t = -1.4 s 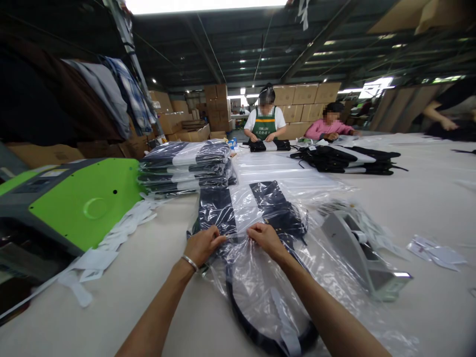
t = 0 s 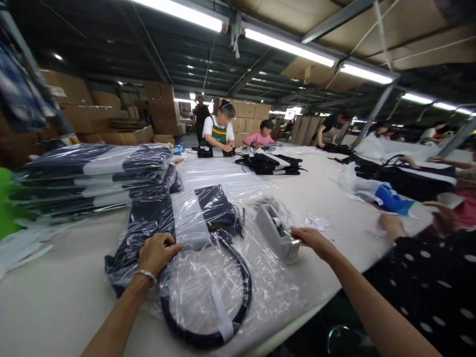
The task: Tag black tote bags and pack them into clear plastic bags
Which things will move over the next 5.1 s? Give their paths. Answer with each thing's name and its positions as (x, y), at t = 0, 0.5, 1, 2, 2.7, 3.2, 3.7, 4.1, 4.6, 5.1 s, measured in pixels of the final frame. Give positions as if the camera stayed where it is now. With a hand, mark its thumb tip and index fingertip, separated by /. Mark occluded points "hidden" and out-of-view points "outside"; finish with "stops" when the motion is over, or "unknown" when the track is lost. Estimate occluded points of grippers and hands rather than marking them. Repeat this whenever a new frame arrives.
black tote bags in clear plastic bag: (186, 243) (189, 243) (184, 246) (188, 242) (189, 245) (191, 245) (175, 253) (164, 271) (157, 278) (164, 269)
left hand: (179, 245)/(172, 245) (178, 245)/(171, 245) (177, 245)/(171, 245) (177, 248)/(171, 245) (178, 247)/(172, 244) (129, 263)/(110, 253) (111, 252)/(101, 229) outside outside outside
right hand: (291, 228)/(294, 237) (285, 233)/(287, 237) (303, 250)/(308, 255) (182, 246)/(192, 244) (192, 241)/(200, 236) (228, 215)/(235, 212) (225, 248)/(229, 250) (256, 335)/(228, 321) outside (162, 273)/(164, 278)

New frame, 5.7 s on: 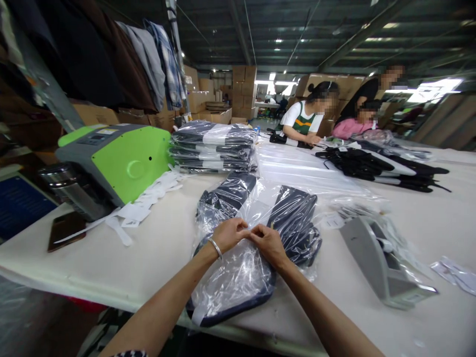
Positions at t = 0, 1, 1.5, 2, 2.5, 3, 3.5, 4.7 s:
right hand: (247, 232)/(252, 238) (268, 241)/(271, 238) (340, 251)/(339, 246) (423, 274)/(412, 282) (455, 305)/(456, 315) (386, 306)/(389, 315) (249, 236)/(251, 233) (410, 272)/(406, 275)

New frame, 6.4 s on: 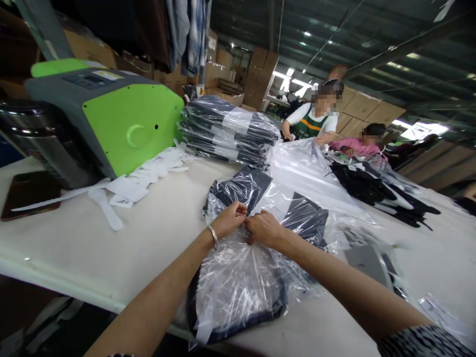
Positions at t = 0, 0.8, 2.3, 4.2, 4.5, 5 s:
black tote bags in clear plastic bag: (260, 236) (263, 231) (274, 230) (283, 261) (240, 252) (271, 276)
left hand: (243, 218)/(247, 209) (215, 190)/(211, 186) (230, 188)/(222, 192) unknown
right hand: (249, 240)/(248, 228) (228, 222)/(232, 200) (337, 233)/(334, 227) (360, 297)/(336, 280) (307, 260)/(295, 242) (342, 273)/(324, 269)

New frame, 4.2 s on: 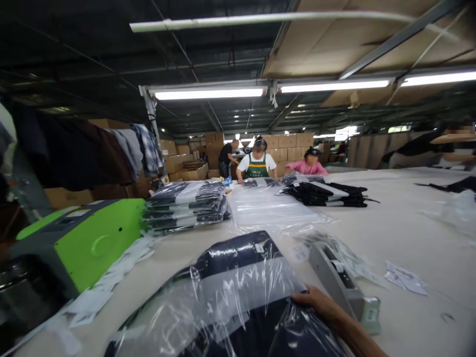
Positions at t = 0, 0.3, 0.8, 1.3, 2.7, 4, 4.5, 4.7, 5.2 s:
black tote bags in clear plastic bag: (234, 302) (195, 314) (229, 325) (208, 307) (205, 318) (197, 314) (199, 307) (203, 304) (202, 301)
right hand: (294, 299)/(286, 296) (249, 289)/(246, 277) (283, 285)/(279, 291) (263, 273)/(266, 267) outside (280, 346)/(277, 324) outside/(276, 331) (280, 356)/(274, 327) (354, 286)/(361, 299)

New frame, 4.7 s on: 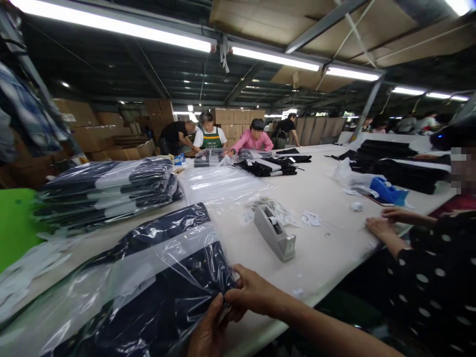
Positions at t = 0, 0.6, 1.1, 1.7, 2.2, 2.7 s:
black tote bags in clear plastic bag: (141, 290) (143, 286) (141, 290) (132, 298) (134, 300) (123, 308)
left hand: (222, 295)/(222, 289) (221, 294)/(213, 289) (221, 293)/(216, 290) (224, 290)/(217, 291) (225, 291)/(223, 294) (212, 291)/(213, 293)
right hand: (223, 301)/(222, 280) (282, 230)/(285, 238) (293, 231)/(297, 236) (285, 268)/(292, 274) (228, 288)/(237, 302) (224, 307)/(233, 299)

